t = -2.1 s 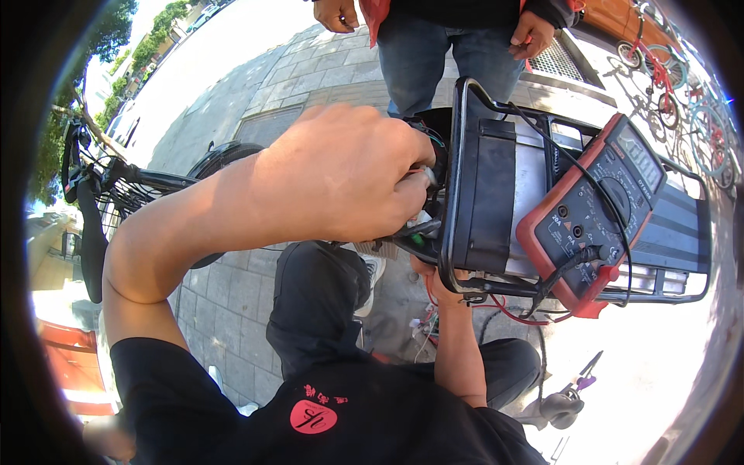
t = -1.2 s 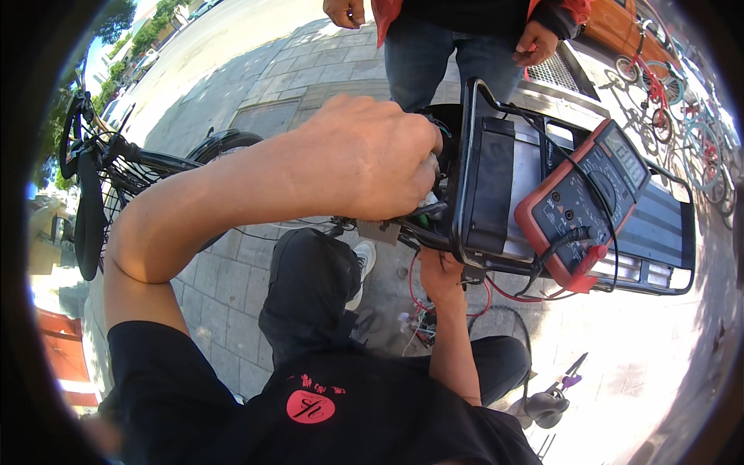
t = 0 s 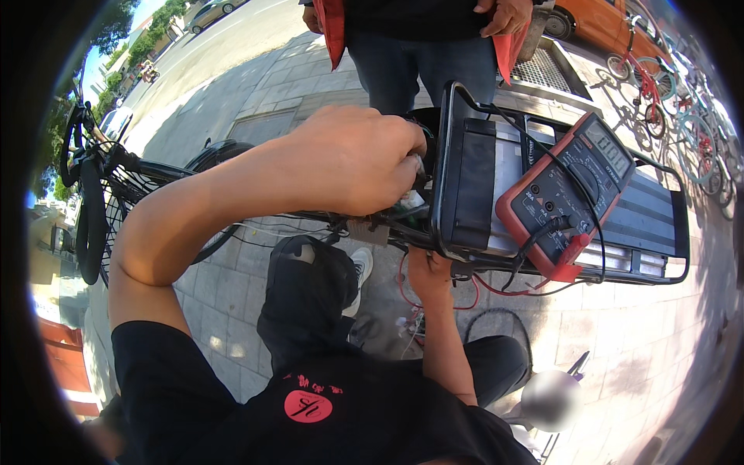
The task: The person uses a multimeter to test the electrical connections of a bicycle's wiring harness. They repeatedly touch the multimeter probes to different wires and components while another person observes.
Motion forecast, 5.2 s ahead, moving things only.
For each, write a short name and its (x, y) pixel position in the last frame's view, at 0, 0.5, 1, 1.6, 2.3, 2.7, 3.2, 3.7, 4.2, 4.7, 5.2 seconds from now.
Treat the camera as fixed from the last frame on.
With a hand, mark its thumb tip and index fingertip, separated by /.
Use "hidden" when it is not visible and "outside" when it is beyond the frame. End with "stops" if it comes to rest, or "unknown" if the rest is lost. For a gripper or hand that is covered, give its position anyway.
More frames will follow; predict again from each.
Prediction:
bundle of colored wires with white connectors: (415, 188) (411, 176) (412, 186) (388, 194) (389, 194) (384, 201) (377, 191) (384, 189) (386, 177) stops
left hand: (406, 164)/(396, 159) (397, 177)/(403, 160) (409, 168)/(410, 162) (407, 160)/(409, 162) (401, 154)/(396, 147) (407, 153)/(402, 149) (398, 158)/(395, 146) (404, 156)/(400, 143) (406, 114)/(396, 99) (604, 268)/(621, 249) (532, 68)/(544, 60)
right hand: (413, 238)/(414, 231) (412, 236)/(413, 224) (418, 243)/(416, 234) (416, 241)/(424, 230) (418, 239)/(422, 225) (417, 237)/(423, 220) (418, 237)/(424, 225) (415, 246)/(430, 238) (422, 235)/(441, 216) (412, 232)/(430, 218) (420, 233)/(438, 212)

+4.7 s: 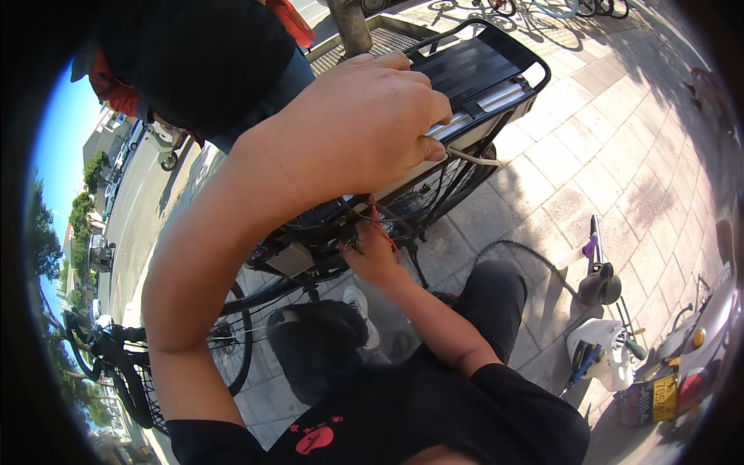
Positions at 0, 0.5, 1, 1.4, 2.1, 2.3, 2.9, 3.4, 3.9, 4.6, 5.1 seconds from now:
black multimeter probe: hidden hidden hidden (306, 110) (190, 110) (183, 125) (181, 163) (198, 160) (203, 164) (205, 167) (214, 167)
left hand: (430, 141)/(436, 116) (282, 84)/(294, 67) (296, 140)/(314, 129) (312, 107)/(322, 112) (145, 149)/(144, 124) (134, 161)/(137, 133) (144, 167)/(160, 152) (184, 152)/(186, 119) (184, 157)/(186, 122) (188, 158)/(191, 126) (189, 156)/(194, 127)
right hand: (342, 243)/(345, 223) (346, 239)/(346, 215) (356, 233)/(354, 220) (362, 235)/(359, 229) (363, 234)/(361, 228) (367, 240)/(363, 233) (367, 248)/(365, 241) (368, 248)/(365, 239) (371, 256)/(365, 240) (363, 247)/(358, 236) (365, 256)/(363, 248)

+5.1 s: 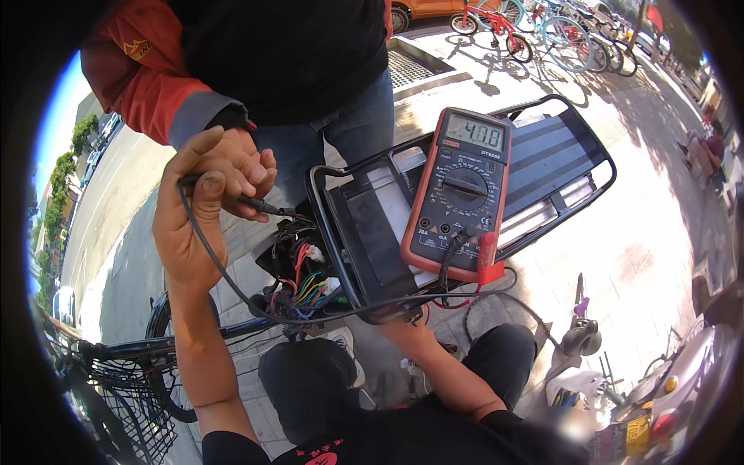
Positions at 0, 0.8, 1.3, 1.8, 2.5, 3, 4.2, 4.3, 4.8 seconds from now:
black multimeter probe: (246, 201) (253, 206) (252, 206) (250, 206) (249, 207) (244, 206) (221, 270) stops
left hand: (211, 178)/(223, 132) (211, 177)/(230, 132) (210, 179)/(231, 134) (212, 178)/(231, 136) (213, 174)/(237, 143) (226, 186)/(225, 134) (180, 380)/(145, 339) (202, 374)/(174, 338) (254, 357)/(243, 334)
right hand: (374, 305)/(374, 297) (362, 303)/(364, 291) (362, 305)/(365, 293) (361, 301)/(365, 289) (358, 302)/(364, 287) (359, 297)/(366, 279) (371, 264)/(377, 248) (369, 270)/(376, 252) (373, 284)/(377, 274)

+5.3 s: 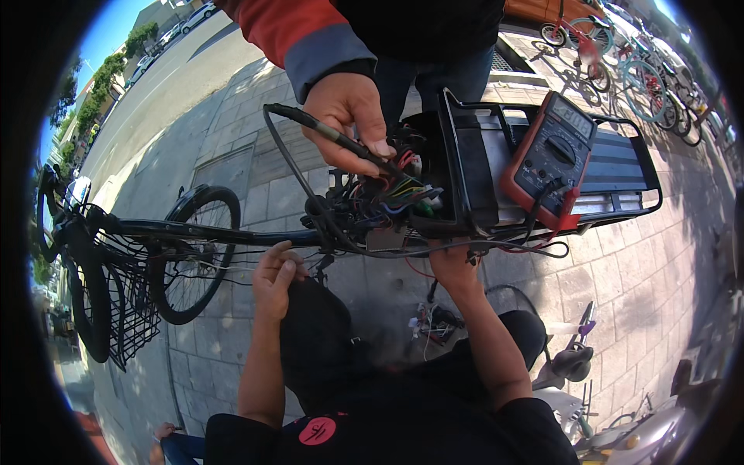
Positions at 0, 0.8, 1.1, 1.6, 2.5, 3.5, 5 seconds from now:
left hand: (289, 262)/(288, 242) (385, 231)/(388, 202) (393, 234)/(397, 211) (407, 227)/(395, 190) (428, 227)/(396, 157) (441, 230)/(400, 159) (410, 193)/(408, 165)
right hand: (431, 233)/(434, 222) (426, 231)/(429, 218) (426, 232)/(430, 218) (424, 236)/(431, 220) (418, 231)/(421, 213) (418, 232)/(421, 220) (413, 235)/(425, 214)

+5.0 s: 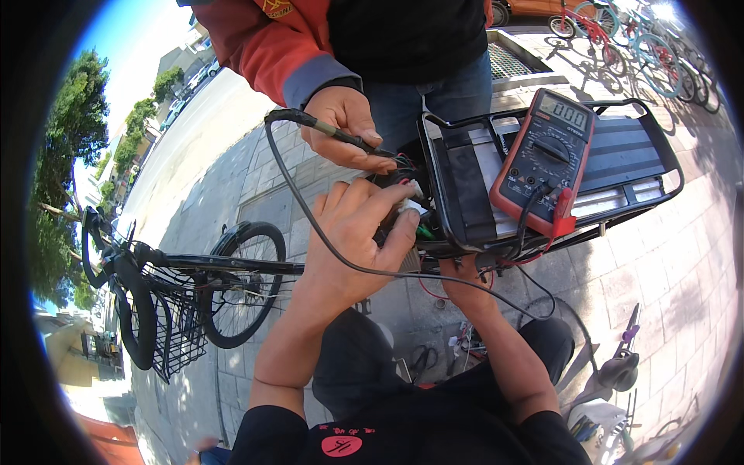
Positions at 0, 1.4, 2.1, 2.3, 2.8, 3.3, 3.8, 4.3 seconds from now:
left hand: (409, 217)/(406, 192) (411, 218)/(407, 192) (409, 218)/(404, 192) (406, 218)/(403, 192) (405, 218)/(404, 193) (406, 219)/(402, 193) (414, 218)/(409, 192) (430, 212)/(418, 186)
right hand: (438, 255)/(447, 233) (443, 249)/(445, 240) (433, 257)/(445, 237) (430, 257)/(446, 233) (433, 257)/(447, 237) (434, 253)/(438, 243) (440, 254)/(443, 242) (453, 235)/(458, 226)

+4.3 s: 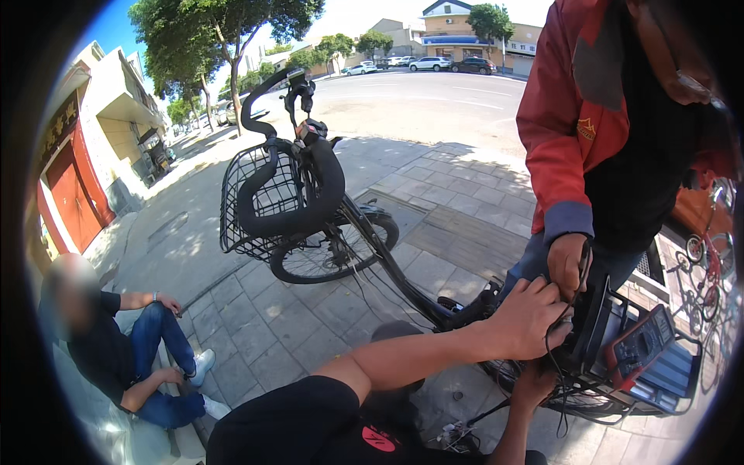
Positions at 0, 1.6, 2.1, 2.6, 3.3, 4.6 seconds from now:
left hand: (566, 331)/(569, 310) (221, 90)/(242, 72) (235, 294)/(280, 261) (395, 310)/(407, 287) (409, 298)/(414, 305) (422, 338)/(418, 344)
right hand: (537, 355)/(542, 352) (539, 356)/(547, 354) (528, 361)/(539, 354) (524, 361)/(534, 354) (516, 364)/(523, 360) (502, 375)/(513, 364)

